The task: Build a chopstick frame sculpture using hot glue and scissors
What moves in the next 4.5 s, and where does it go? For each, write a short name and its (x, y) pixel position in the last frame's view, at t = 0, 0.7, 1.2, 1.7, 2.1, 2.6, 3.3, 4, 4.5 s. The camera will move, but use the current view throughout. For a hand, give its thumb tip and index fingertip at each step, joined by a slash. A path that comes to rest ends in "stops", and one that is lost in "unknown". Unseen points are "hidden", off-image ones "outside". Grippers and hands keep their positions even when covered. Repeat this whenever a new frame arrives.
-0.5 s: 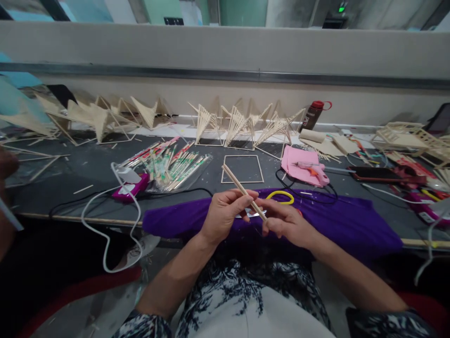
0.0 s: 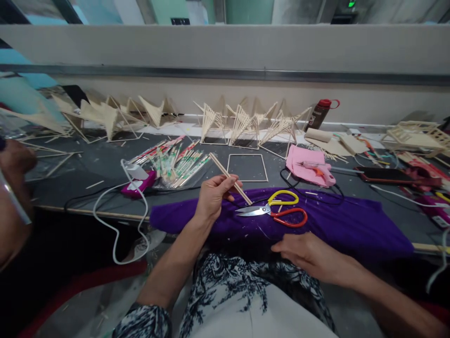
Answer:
pink hot glue gun: (319, 170) (319, 170) (319, 170) (319, 170) (322, 167) (332, 161) (327, 129) (288, 157) (287, 159)
wooden chopstick: (231, 178) (261, 207) (267, 184) (273, 147) (257, 145) (257, 147) (242, 138) (237, 146) (238, 147)
wooden chopstick: (229, 179) (260, 208) (265, 185) (271, 148) (255, 146) (255, 148) (241, 139) (236, 147) (236, 147)
left hand: (237, 179)/(238, 179) (268, 213)/(269, 210) (274, 194)/(275, 190) (278, 156)/(278, 155) (262, 148)/(261, 148) (262, 151)/(260, 150) (248, 140)/(245, 139) (241, 145)/(241, 145) (241, 145)/(240, 147)
right hand: (286, 255)/(274, 255) (268, 229)/(272, 234) (273, 211)/(274, 216) (287, 173)/(283, 175) (325, 170)/(333, 173) (331, 167)/(334, 170) (324, 141)/(316, 138) (288, 163)/(283, 168) (287, 166)/(283, 171)

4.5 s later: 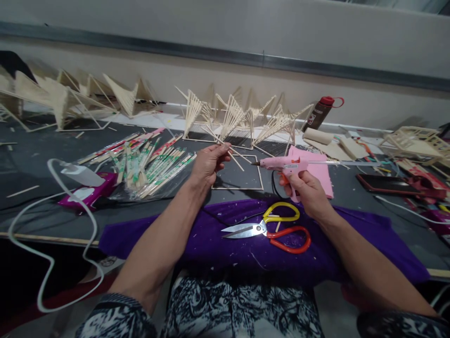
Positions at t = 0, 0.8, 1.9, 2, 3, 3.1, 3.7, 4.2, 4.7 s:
pink hot glue gun: (290, 167) (291, 165) (291, 166) (292, 166) (328, 167) (328, 170) (318, 173) (323, 177) (323, 177)
wooden chopstick: (228, 147) (229, 148) (228, 149) (228, 149) (256, 159) (256, 161) (258, 164) stops
wooden chopstick: (225, 147) (226, 148) (225, 149) (225, 149) (253, 163) (253, 164) (256, 168) stops
left hand: (231, 146)/(230, 148) (232, 147)/(231, 149) (232, 146)/(228, 152) (232, 147)/(228, 152) (261, 161)/(257, 164) (261, 162)/(257, 165) (262, 169)/(261, 171) (264, 170)/(262, 172) (264, 171)/(263, 175)
right hand: (290, 175)/(283, 182) (291, 175)/(285, 181) (290, 177)/(283, 182) (290, 177)/(283, 182) (326, 166)/(319, 171) (325, 169)/(321, 174) (312, 174)/(310, 174) (269, 190)/(268, 189) (265, 188)/(265, 188)

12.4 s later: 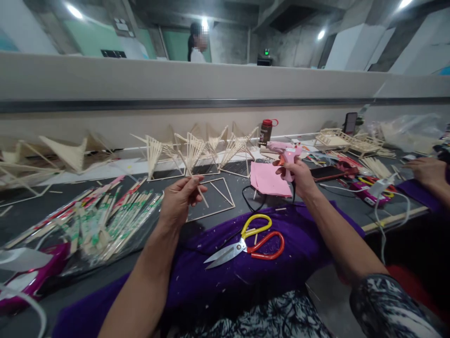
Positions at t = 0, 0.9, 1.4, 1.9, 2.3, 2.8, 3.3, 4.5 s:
pink hot glue gun: (287, 153) (250, 180) (247, 182) (248, 182) (248, 182) (247, 184) (247, 184) (260, 172)
wooden chopstick: (194, 180) (181, 178) (183, 179) (183, 179) (182, 179) (182, 180) (183, 180) (218, 197)
left hand: (198, 179)/(203, 179) (185, 176)/(186, 173) (192, 178)/(193, 175) (192, 178)/(193, 175) (190, 178)/(192, 175) (191, 178)/(193, 176) (192, 178)/(194, 176) (222, 204)/(226, 206)
right hand: (283, 165)/(280, 162) (252, 193)/(247, 193) (249, 195)/(247, 200) (249, 194)/(250, 199) (249, 195)/(249, 199) (248, 196)/(248, 201) (248, 196)/(249, 204) (259, 184)/(257, 187)

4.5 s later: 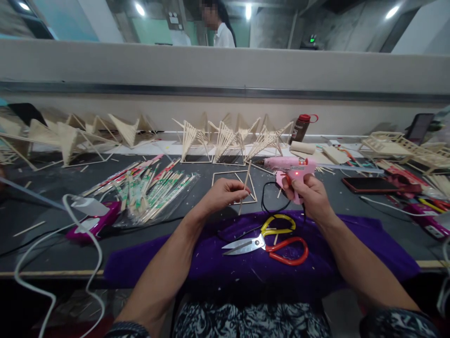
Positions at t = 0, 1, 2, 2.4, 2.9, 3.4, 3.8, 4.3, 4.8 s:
pink hot glue gun: (295, 168) (298, 167) (307, 179) (303, 179) stops
wooden chopstick: (245, 187) (241, 181) (228, 169) (219, 161) (223, 158) (226, 159) (223, 158) (218, 159) (218, 159)
wooden chopstick: hidden hidden hidden hidden (221, 162) (206, 155) stops
left hand: (248, 194)/(251, 197) (244, 187)/(247, 189) (234, 173)/(235, 172) (225, 165)/(226, 164) (228, 166)/(228, 169) (213, 171)/(217, 168) (211, 173)/(218, 168) stops
right hand: (292, 181)/(288, 185) (294, 179)/(288, 181) (304, 177)/(310, 177) (292, 174)/(292, 172) (226, 162)/(223, 160) (226, 162)/(226, 163) (223, 159)/(221, 159) (219, 159)/(217, 160) (217, 160)/(216, 161)

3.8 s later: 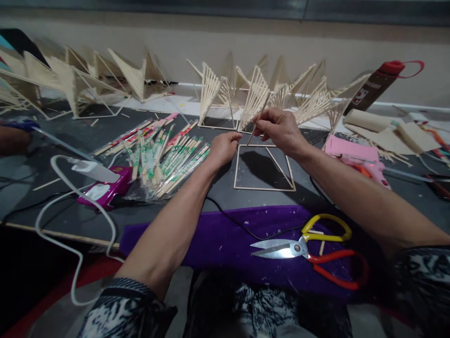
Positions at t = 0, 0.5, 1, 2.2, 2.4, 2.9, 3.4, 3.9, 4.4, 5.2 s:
wooden chopstick: (257, 122) (250, 123) (248, 123) (245, 121) (244, 120) (243, 121) (243, 117) (244, 120) (246, 121) (243, 110)
wooden chopstick: (231, 115) (231, 113) (230, 113) (230, 113) (229, 112) (230, 112) (229, 111) (229, 108) (230, 107) (227, 100)
left hand: (235, 143)/(244, 137) (235, 145)/(243, 139) (235, 145)/(243, 140) (235, 145)/(243, 142) (234, 146)/(243, 142) (235, 145)/(243, 141) (233, 144)/(242, 140) (232, 141)/(240, 132) (242, 143)/(243, 132) (242, 122)/(241, 117)
right hand: (258, 125)/(255, 124) (250, 125)/(248, 126) (247, 126)/(245, 127) (243, 126)/(243, 129) (243, 126)/(242, 129) (244, 126)/(242, 129) (243, 126)/(241, 130) (242, 133)/(241, 133) (246, 134)/(244, 131) (241, 126)/(239, 134)

